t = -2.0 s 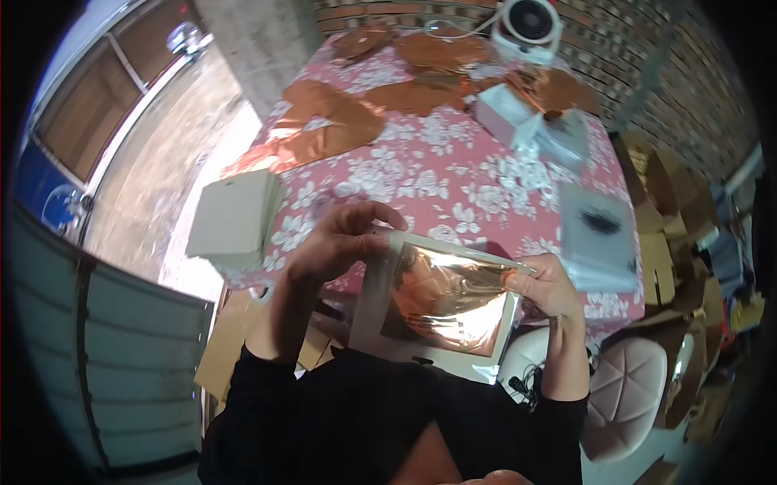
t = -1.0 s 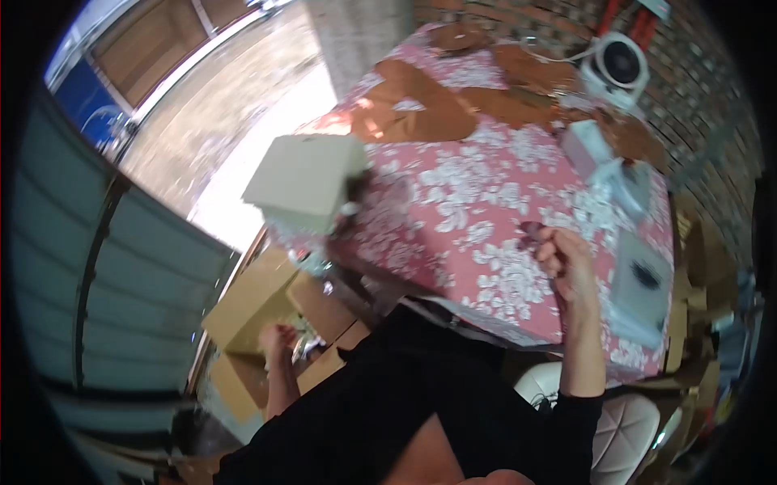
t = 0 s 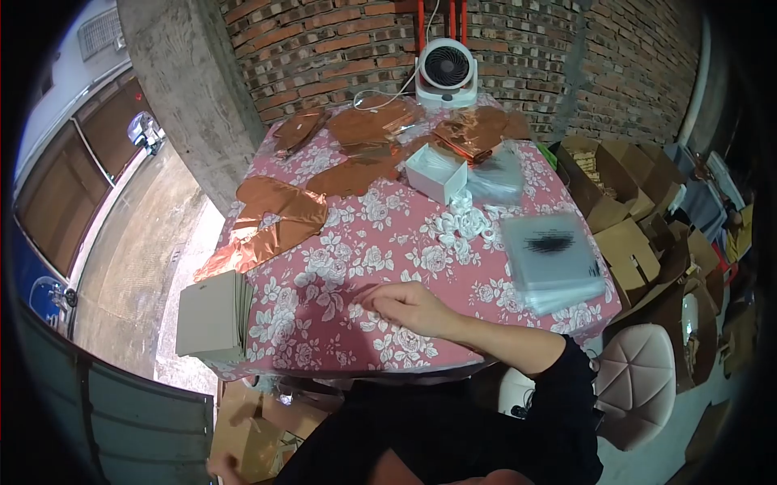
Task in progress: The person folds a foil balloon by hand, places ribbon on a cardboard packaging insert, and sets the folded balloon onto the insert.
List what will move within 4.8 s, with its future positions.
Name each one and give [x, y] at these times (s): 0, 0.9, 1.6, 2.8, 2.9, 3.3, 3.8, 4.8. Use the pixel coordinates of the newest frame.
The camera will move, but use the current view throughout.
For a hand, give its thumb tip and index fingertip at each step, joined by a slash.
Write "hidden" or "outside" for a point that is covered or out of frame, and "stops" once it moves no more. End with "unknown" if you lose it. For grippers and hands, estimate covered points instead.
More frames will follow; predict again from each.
small open white box: [436, 173] [436, 173] [406, 152] [365, 149] [364, 149] [382, 169] [411, 182] [403, 185]
left hand: [234, 448]/[231, 449] [386, 203]/[375, 173] [416, 167]/[380, 137] [373, 156]/[328, 139] [372, 157]/[328, 139] [378, 185]/[347, 141] [402, 196]/[380, 151] [371, 147]/[378, 142]
right hand: [374, 303]/[362, 307] [424, 242]/[420, 235] [482, 196]/[479, 189] [400, 171]/[425, 167] [404, 168]/[426, 166] [415, 168]/[421, 169] [428, 156]/[433, 163] [401, 165]/[415, 163]

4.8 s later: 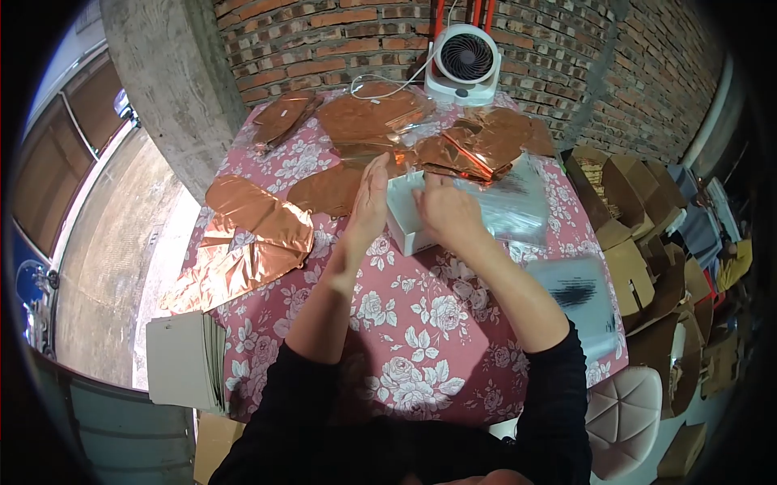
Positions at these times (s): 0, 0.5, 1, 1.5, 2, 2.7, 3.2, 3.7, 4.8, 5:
small open white box: [413, 212] [409, 215] [408, 213] [415, 199] [428, 183] [437, 189] stops
left hand: [377, 168]/[386, 154] [377, 168]/[393, 159] [375, 167]/[392, 157] [335, 158]/[351, 152] [325, 178]/[328, 180] [305, 225]/[304, 208] [298, 227]/[293, 218] [287, 186]/[301, 194] [301, 196]/[307, 197] [301, 199]/[306, 193]
right hand: [416, 193]/[433, 190] [408, 205]/[413, 171] [400, 209]/[417, 170] [408, 220]/[436, 168] [418, 201]/[446, 158] [362, 222]/[356, 207] [327, 213]/[329, 208] [334, 195]/[342, 195] [317, 210]/[319, 208] [335, 215]/[333, 207]

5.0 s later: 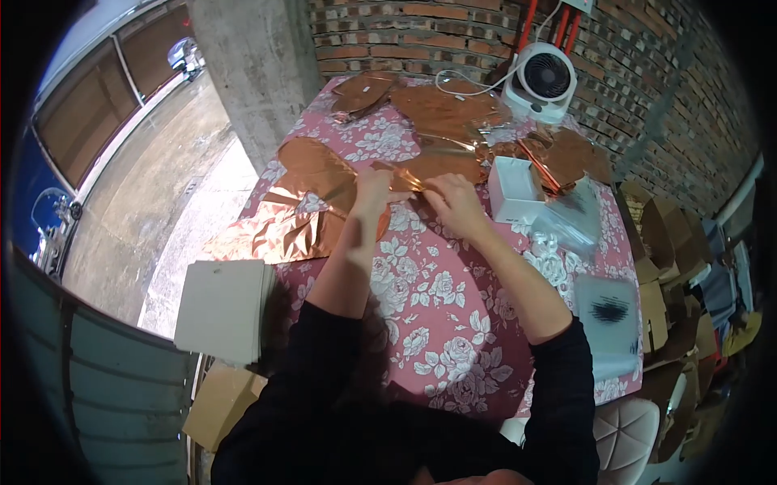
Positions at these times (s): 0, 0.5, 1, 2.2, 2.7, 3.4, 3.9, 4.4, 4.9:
copper foil letter A balloon: [316, 204] [316, 204] [316, 203] [134, 165] [118, 234] [437, 470] [441, 344] [451, 312] [456, 308]
left hand: [388, 171]/[391, 168] [339, 217]/[332, 208] [329, 241]/[328, 236] [92, 122]/[92, 126] [115, 132]/[131, 121] [314, 371]/[320, 306] [404, 248]/[398, 255] [419, 245]/[407, 253] [439, 235]/[418, 231]
right hand: [429, 193]/[427, 185] [374, 244]/[371, 238] [365, 229]/[370, 232] [351, 261]/[362, 242] [350, 271]/[366, 176] [437, 422]/[421, 408] [513, 329]/[507, 344] [527, 295]/[527, 274] [528, 290]/[533, 267]

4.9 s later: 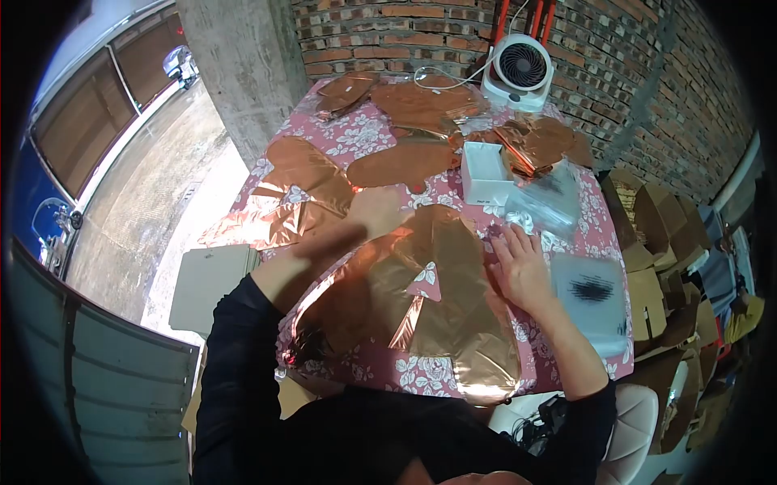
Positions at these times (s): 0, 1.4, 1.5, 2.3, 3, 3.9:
long copper foil letter balloon: [407, 161] [417, 151] [412, 205] [410, 299] [416, 286] [419, 292]
stack of long copper foil balloons: hidden [431, 129] [433, 138] [422, 174] [425, 145] [411, 163]
left hand: [408, 216]/[389, 214] [365, 200]/[373, 194] [360, 250]/[370, 242] [354, 302]/[355, 295] [419, 156]/[413, 154] [361, 377]/[378, 325]
right hand: [497, 266]/[500, 242] [459, 288]/[460, 271] [472, 288]/[478, 260] [443, 361]/[439, 349] [444, 362]/[437, 345] [451, 344]/[452, 341]

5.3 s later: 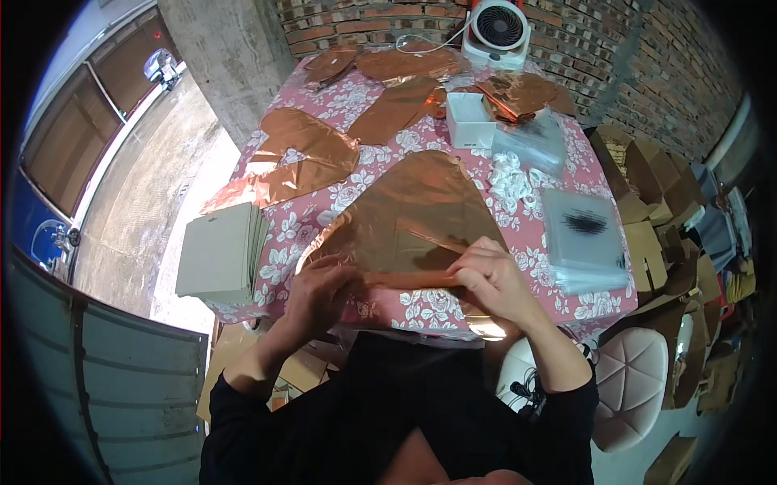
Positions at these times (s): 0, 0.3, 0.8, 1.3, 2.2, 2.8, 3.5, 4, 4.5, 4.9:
left hand: [353, 282]/[355, 277] [349, 307]/[353, 301] [343, 310]/[348, 302] [342, 324]/[359, 302] [340, 322]/[354, 300] [339, 318]/[352, 299] [338, 319]/[352, 300] [355, 265]/[370, 243] [435, 200]/[444, 179] [445, 215]/[448, 175]
right hand: [457, 275]/[457, 272] [483, 278]/[488, 256] [484, 284]/[488, 257] [479, 288]/[484, 259] [480, 288]/[485, 261] [481, 288]/[483, 261] [428, 279]/[430, 241] [419, 285]/[419, 246] stops

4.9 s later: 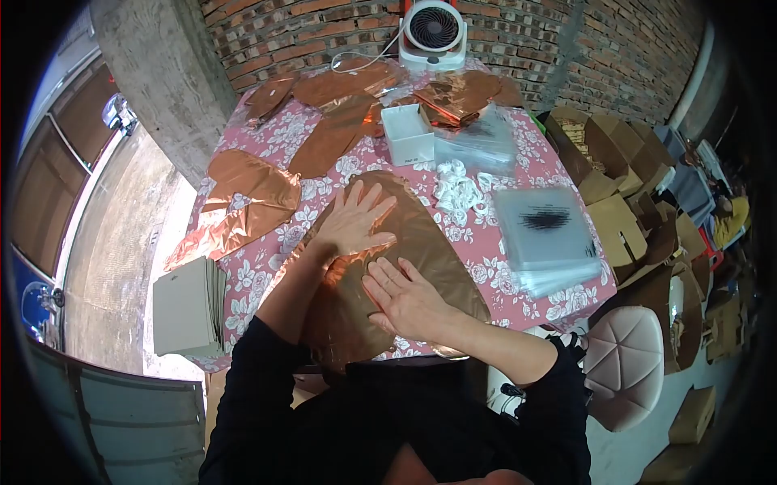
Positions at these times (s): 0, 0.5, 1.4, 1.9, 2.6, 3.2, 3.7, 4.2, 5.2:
folded copper foil letter balloon: [458, 97] [458, 97] [458, 97] [454, 94] [453, 94] [431, 85] [372, 89] [340, 178] [349, 218]
right hand: [374, 318]/[371, 279] [415, 277]/[427, 277] [441, 124]/[444, 124] [450, 115]/[450, 116] [441, 122]/[441, 119] [447, 65]/[453, 69] [397, 85]/[400, 86] [365, 211]/[359, 206] [402, 143]/[390, 163]

